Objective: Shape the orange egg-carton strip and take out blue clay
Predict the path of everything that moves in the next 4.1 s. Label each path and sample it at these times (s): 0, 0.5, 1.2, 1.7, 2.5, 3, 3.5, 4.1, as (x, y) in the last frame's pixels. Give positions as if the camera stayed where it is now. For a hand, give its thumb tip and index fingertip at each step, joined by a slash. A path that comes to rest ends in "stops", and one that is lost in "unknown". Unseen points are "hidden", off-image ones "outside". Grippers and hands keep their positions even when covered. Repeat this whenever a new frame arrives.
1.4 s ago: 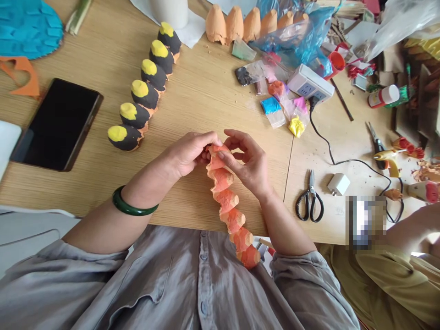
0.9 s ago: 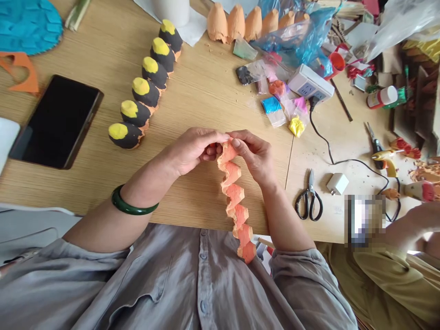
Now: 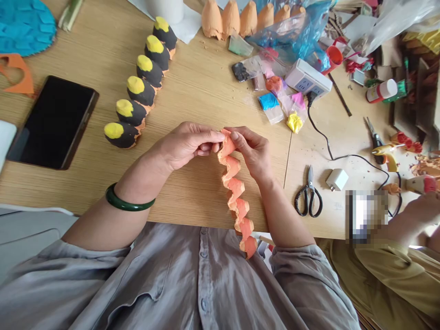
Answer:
left hand: (230, 137)/(216, 149) (227, 140)/(216, 147) (229, 144)/(216, 150) (225, 148)/(218, 152) (228, 146)/(213, 153) (231, 138)/(213, 145) (231, 148)/(217, 148) (230, 148)/(215, 150)
right hand: (226, 131)/(221, 133) (227, 133)/(222, 134) (220, 136)/(220, 137) (225, 132)/(222, 135) (224, 133)/(223, 135) (224, 134)/(222, 135) (233, 128)/(221, 139) (235, 128)/(226, 133)

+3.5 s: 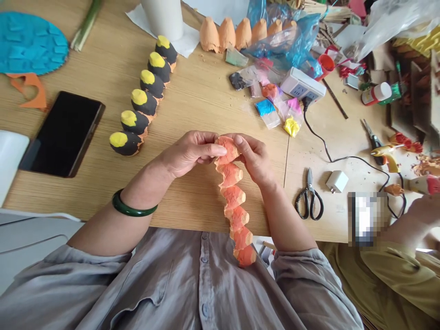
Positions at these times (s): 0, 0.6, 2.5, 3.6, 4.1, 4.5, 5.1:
orange clay-covered egg-carton strip: (234, 202) (235, 200) (227, 178) hidden (215, 149) (223, 151) (223, 170)
left hand: (228, 153)/(216, 153) (228, 152)/(214, 155) (237, 146)/(218, 150) unknown
right hand: (230, 134)/(219, 144) (232, 134)/(224, 139) (250, 111)/(237, 119) (218, 149)/(202, 126) (232, 99)/(228, 101) (235, 116)/(225, 114) (232, 134)/(223, 127)

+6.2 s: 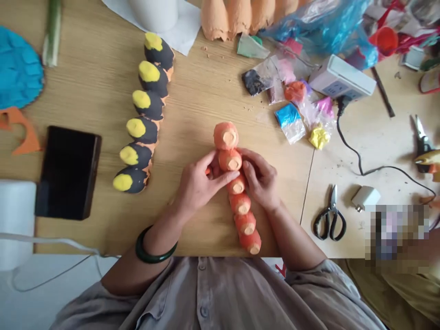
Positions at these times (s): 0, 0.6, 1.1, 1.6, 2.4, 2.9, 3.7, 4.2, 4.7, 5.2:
orange clay-covered egg-carton strip: (237, 188) (229, 167) (219, 164) (222, 175) (230, 231) stops
small lump of orange clay: (208, 171) hidden hidden hidden (226, 168) (245, 167) (242, 166) (242, 166) (225, 161) (208, 156)
left hand: (239, 172)/(226, 165) (223, 135)/(211, 115) (201, 149)/(190, 118) (225, 153)/(215, 139) (205, 129)/(249, 133) (255, 177)/(255, 158) (247, 165)/(247, 155) (249, 166)/(247, 155) (249, 170)/(249, 163) (230, 150)/(221, 142)
right hand: (242, 162)/(233, 150) (239, 133)/(235, 134) (230, 136)/(227, 133) (232, 140)/(224, 136) (225, 177)/(223, 158) (254, 171)/(241, 165) (247, 167)/(242, 157) (243, 167)/(240, 167) (244, 167)/(236, 157) (259, 161)/(242, 152)

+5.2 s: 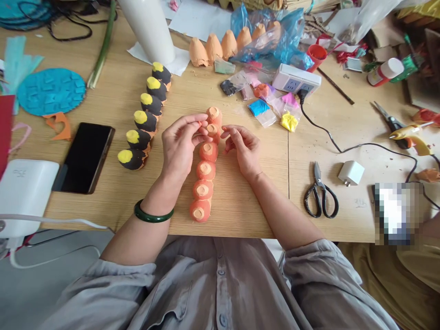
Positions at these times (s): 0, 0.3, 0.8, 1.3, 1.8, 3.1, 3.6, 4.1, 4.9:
orange clay-covered egg-carton strip: (207, 162) (207, 162) (195, 171) (195, 183) (198, 186) (199, 186) (200, 187) (196, 191) (193, 196)
small lump of orange clay: (193, 131) (187, 130) (186, 132) (185, 133) (186, 135) (189, 134) hidden hidden hidden
left hand: (205, 115)/(202, 117) (196, 115)/(192, 119) (208, 119)/(201, 122) (211, 127)/(203, 127) (218, 128)/(203, 125) (221, 126)/(206, 126) (220, 123)/(208, 123) unknown
right hand: (230, 126)/(221, 130) (228, 130)/(227, 120) (216, 140)/(219, 117) (226, 138)/(221, 121) (229, 141)/(214, 127) (225, 126)/(217, 132) (224, 118)/(226, 135) (219, 124)/(224, 139) (214, 127)/(219, 145)

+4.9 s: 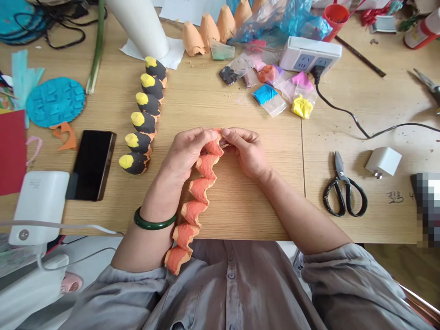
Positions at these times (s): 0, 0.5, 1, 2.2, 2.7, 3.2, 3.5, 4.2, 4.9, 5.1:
orange clay-covered egg-carton strip: (197, 200) (196, 202) (202, 200) (205, 199) stops
left hand: (223, 127)/(214, 150) (227, 125)/(214, 151) (218, 117)/(220, 137) (221, 129)/(217, 132) (221, 131)/(218, 130) (218, 130)/(220, 130) (223, 134)/(221, 130) (222, 123)/(217, 135) (223, 123)/(215, 137) (221, 123)/(214, 133)
right hand: (213, 122)/(221, 141) (214, 120)/(219, 145) (216, 116)/(223, 141) (213, 130)/(222, 141) (210, 129)/(225, 142) (216, 117)/(222, 136) (215, 124)/(226, 138) (212, 137)/(224, 144) (213, 120)/(222, 138) (214, 118)/(224, 141)

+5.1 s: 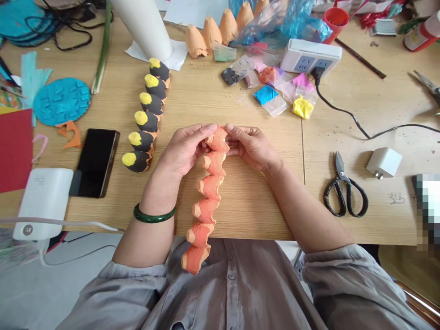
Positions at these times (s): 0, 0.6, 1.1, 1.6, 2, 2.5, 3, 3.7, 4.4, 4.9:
orange clay-covered egg-carton strip: (208, 198) (208, 197) (206, 195) (206, 197) (210, 193) (211, 190) (213, 193) (211, 190) (230, 183) (222, 188)
left hand: (223, 121)/(215, 132) (222, 123)/(213, 137) (219, 119)/(210, 133) (222, 118)/(212, 134) (220, 110)/(218, 138) (235, 138)/(226, 133) (237, 146)/(225, 135) (231, 130)/(221, 130) (226, 130)/(218, 131) (221, 121)/(206, 133)
right hand: (216, 117)/(225, 140) (215, 127)/(229, 147) (227, 103)/(226, 139) (215, 116)/(225, 140) (223, 114)/(228, 129) (221, 118)/(224, 131) (222, 114)/(226, 133) (225, 109)/(224, 126) (231, 106)/(229, 124) (218, 127)/(224, 133)

